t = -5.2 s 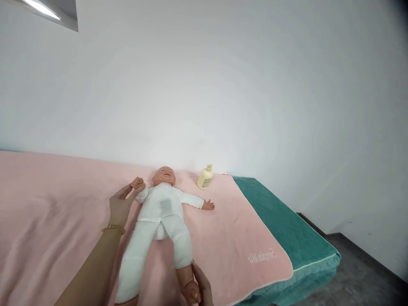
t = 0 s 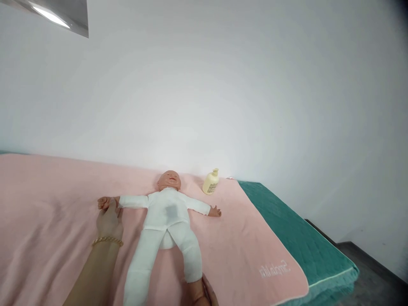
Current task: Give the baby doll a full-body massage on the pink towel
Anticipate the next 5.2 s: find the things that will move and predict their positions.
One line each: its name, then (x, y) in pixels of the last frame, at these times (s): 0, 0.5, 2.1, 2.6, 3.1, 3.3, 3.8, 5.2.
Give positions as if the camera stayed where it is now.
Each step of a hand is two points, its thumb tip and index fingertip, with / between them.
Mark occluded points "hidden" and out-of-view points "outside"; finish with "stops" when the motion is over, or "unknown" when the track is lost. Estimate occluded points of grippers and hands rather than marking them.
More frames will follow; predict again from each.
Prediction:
left hand: (115, 200)/(113, 200) (154, 201)/(151, 195) (108, 205)/(111, 204) (110, 206)/(110, 206) (110, 202)/(112, 204) (120, 196)/(118, 199) (158, 213)/(159, 206) (112, 204)/(108, 204)
right hand: (164, 172)/(169, 167) (187, 222)/(195, 207) (164, 189)/(171, 182) (162, 169)/(167, 163) (161, 168)/(171, 160) (162, 171)/(168, 164) (189, 259)/(194, 243) (160, 171)/(163, 170)

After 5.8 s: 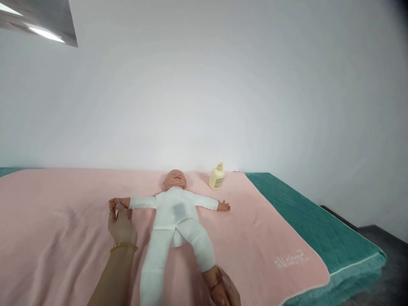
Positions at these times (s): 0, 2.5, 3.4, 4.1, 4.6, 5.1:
right hand: (199, 246)/(207, 229) (168, 170)/(171, 166) (198, 239)/(203, 223) (203, 253)/(210, 235) (171, 181)/(179, 173) (168, 172)/(171, 168)

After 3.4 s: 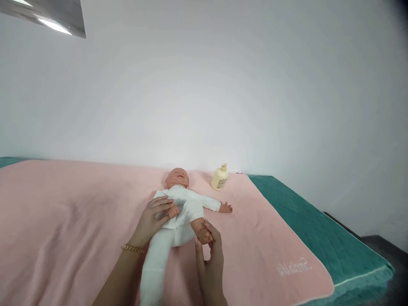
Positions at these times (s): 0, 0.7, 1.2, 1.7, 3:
left hand: (172, 212)/(174, 204) (154, 198)/(151, 190) (118, 200)/(123, 200) (119, 201)/(123, 200) (168, 211)/(171, 203)
right hand: (199, 240)/(206, 224) (205, 256)/(213, 237) (174, 179)/(182, 172) (171, 170)/(175, 167) (200, 246)/(205, 228)

